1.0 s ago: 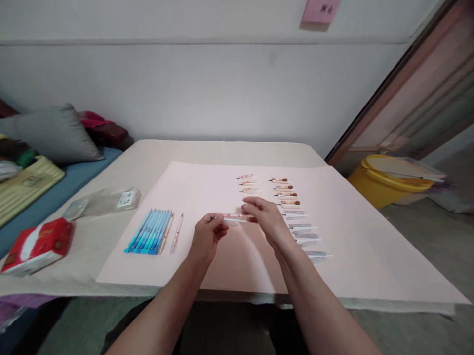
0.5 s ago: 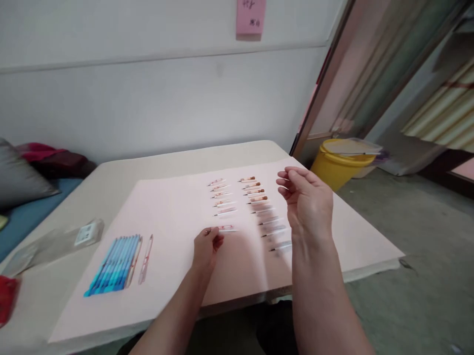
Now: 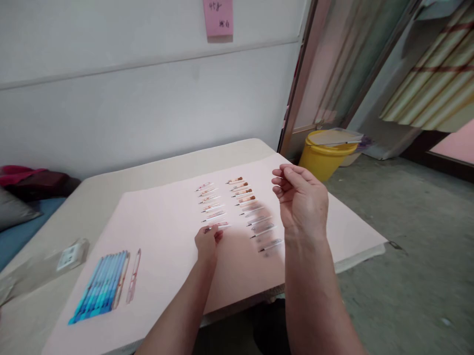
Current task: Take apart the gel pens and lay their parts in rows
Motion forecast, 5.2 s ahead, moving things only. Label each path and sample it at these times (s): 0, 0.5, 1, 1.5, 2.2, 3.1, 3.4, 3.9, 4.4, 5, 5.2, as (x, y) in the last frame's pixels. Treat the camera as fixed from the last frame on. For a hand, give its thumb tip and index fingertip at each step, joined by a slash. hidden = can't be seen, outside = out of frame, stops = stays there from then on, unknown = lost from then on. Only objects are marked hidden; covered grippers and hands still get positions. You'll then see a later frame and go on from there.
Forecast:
pink patterned gel pen: (134, 276) (134, 276) (134, 276) (134, 276) (134, 274) (154, 244) (154, 244) (156, 248) (157, 245) stops
left hand: (218, 223)/(214, 225) (215, 236)/(207, 228) (211, 237)/(213, 239) (186, 248)/(185, 250) (125, 263)/(128, 269) (150, 246)/(151, 239) (140, 245)/(147, 235) (140, 245)/(145, 238) (139, 245)/(139, 243) (139, 244)/(144, 240) (140, 244)/(145, 249)
right hand: (287, 168)/(284, 167) (289, 168)/(287, 166) (283, 168)/(280, 167) (262, 174)/(260, 172) (186, 214)/(189, 215) (157, 256)/(159, 254) (158, 255)/(157, 265) (159, 257)/(168, 266) (164, 244)/(167, 249) (165, 242)/(169, 245) (164, 242)/(169, 244)

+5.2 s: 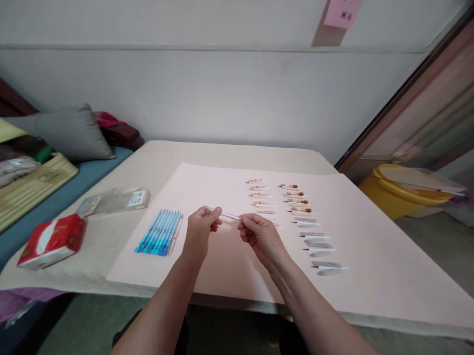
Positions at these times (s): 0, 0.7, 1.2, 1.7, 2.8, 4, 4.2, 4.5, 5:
left hand: (219, 209)/(218, 215) (218, 208)/(218, 215) (217, 209)/(216, 216) (217, 208)/(216, 214) (205, 206)/(205, 207) (226, 213)/(226, 215) (226, 213)/(225, 216) (221, 212)/(218, 213) (237, 220)/(238, 220)
right hand: (244, 216)/(242, 220) (245, 216)/(243, 219) (242, 221)/(243, 217) (245, 219)/(248, 216) (258, 215)/(261, 211) (245, 220)/(244, 217) (245, 221)/(244, 219) (252, 217)/(252, 214) (245, 220)/(242, 215)

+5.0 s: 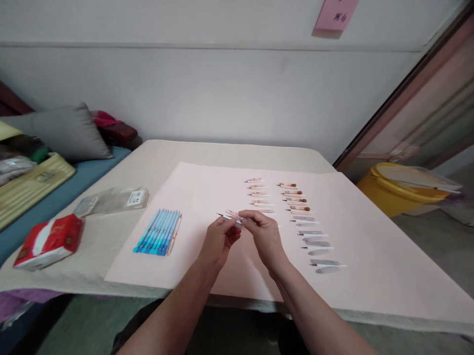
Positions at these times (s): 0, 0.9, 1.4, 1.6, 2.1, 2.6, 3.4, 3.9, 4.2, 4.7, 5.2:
pink patterned gel pen: (233, 217) (237, 222) (253, 229) (262, 230) (283, 239) (283, 239) (278, 239) stops
orange and white patterned gel pen: (174, 235) (174, 235) (174, 235) (174, 235) (174, 235) (174, 235) (174, 235) (174, 235) (174, 235) (180, 226) (202, 227)
left hand: (235, 218)/(237, 219) (239, 222)/(234, 220) (248, 227)/(246, 227) (254, 227)/(253, 227) (276, 237)/(274, 238) (274, 237)/(272, 237) (266, 240)/(267, 235) (254, 230)/(254, 225) (225, 228)/(222, 227) (199, 231)/(197, 228) (203, 228)/(203, 225)
right hand: (243, 219)/(240, 214) (243, 228)/(240, 221) (263, 234)/(255, 226) (271, 227)/(264, 223) (346, 191)/(340, 191) (378, 188)/(371, 189) (366, 190)/(361, 190) (399, 189)/(399, 190) (369, 188)/(368, 189) (299, 191)/(298, 191) (294, 192)/(292, 193)

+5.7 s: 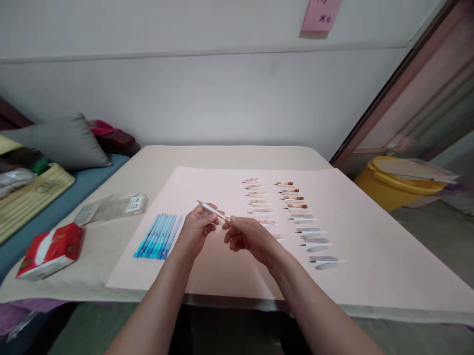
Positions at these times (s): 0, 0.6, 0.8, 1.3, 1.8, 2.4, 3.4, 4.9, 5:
orange and white patterned gel pen: (217, 214) (214, 219) (214, 222) (217, 216) (218, 215) (219, 217) (221, 218) (227, 215) (229, 216)
left hand: (218, 215)/(216, 208) (204, 206)/(207, 202) (206, 207)/(207, 208) (208, 211)/(205, 201) (209, 212)/(205, 200) (207, 208)/(205, 202) (209, 209)/(208, 212) (213, 211)/(213, 212) (215, 212)/(215, 213)
right hand: (232, 218)/(226, 228) (225, 226)/(231, 238) (225, 228)/(232, 240) (231, 224)/(235, 236) (231, 223)/(235, 235) (231, 224)/(235, 236) (232, 224)/(235, 235) (238, 217)/(238, 212) (237, 218)/(237, 212)

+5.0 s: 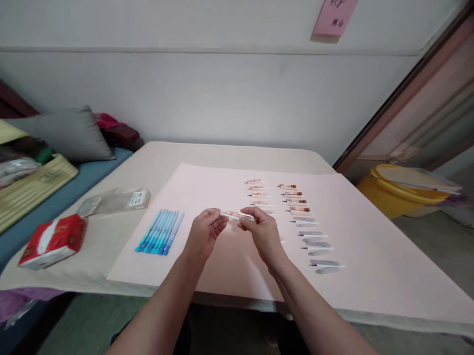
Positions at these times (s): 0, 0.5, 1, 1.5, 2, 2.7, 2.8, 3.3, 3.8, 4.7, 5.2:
orange and white patterned gel pen: (234, 215) (247, 207) (233, 215) (233, 216) (236, 219) (248, 225) (253, 229) (280, 256) (281, 254) (282, 250) (286, 251)
left hand: (220, 210)/(219, 212) (207, 207)/(205, 206) (230, 217)/(229, 214) (231, 215)/(231, 217) (235, 218)/(235, 220) (241, 225)/(239, 223) (245, 227)/(242, 225) (273, 254)/(274, 253) (272, 251)/(274, 253) (271, 257)/(278, 254) (277, 259)/(279, 255)
right hand: (241, 217)/(241, 212) (259, 207)/(257, 205) (246, 215)/(244, 212) (244, 215)/(241, 212) (241, 221)/(238, 216) (254, 224)/(247, 219) (265, 215)/(259, 210) (335, 186)/(326, 186) (366, 184)/(354, 184) (361, 185)/(348, 185) (357, 185)/(347, 186)

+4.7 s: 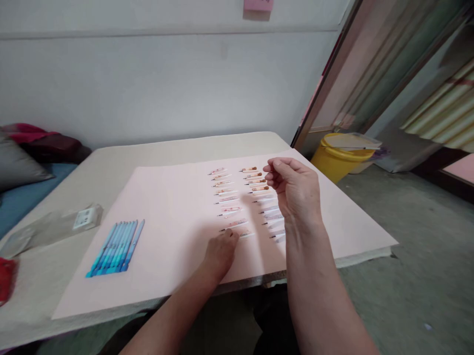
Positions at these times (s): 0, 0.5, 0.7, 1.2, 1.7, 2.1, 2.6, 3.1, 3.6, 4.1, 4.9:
blue gel pen: (134, 246) (134, 246) (134, 246) (134, 246) (137, 231) (163, 222) (172, 217) (173, 217) (175, 217) (174, 216) (177, 209)
left hand: (231, 242)/(240, 237) (237, 242)/(240, 238) (240, 244)/(243, 238) (235, 241)/(236, 235) (137, 235)/(140, 236) (162, 216)/(160, 222) (159, 206)/(165, 201) (162, 208)/(165, 202) (158, 205)/(160, 208) (158, 207)/(158, 201) (135, 207)/(134, 208)
right hand: (276, 160)/(270, 162) (274, 161)/(269, 163) (272, 162)/(267, 163) (265, 165)/(262, 166) (220, 186)/(221, 188) (190, 216)/(190, 220) (179, 224)/(178, 231) (181, 225)/(179, 234) (183, 224)/(184, 233) (184, 224)/(190, 233) (194, 215)/(197, 223)

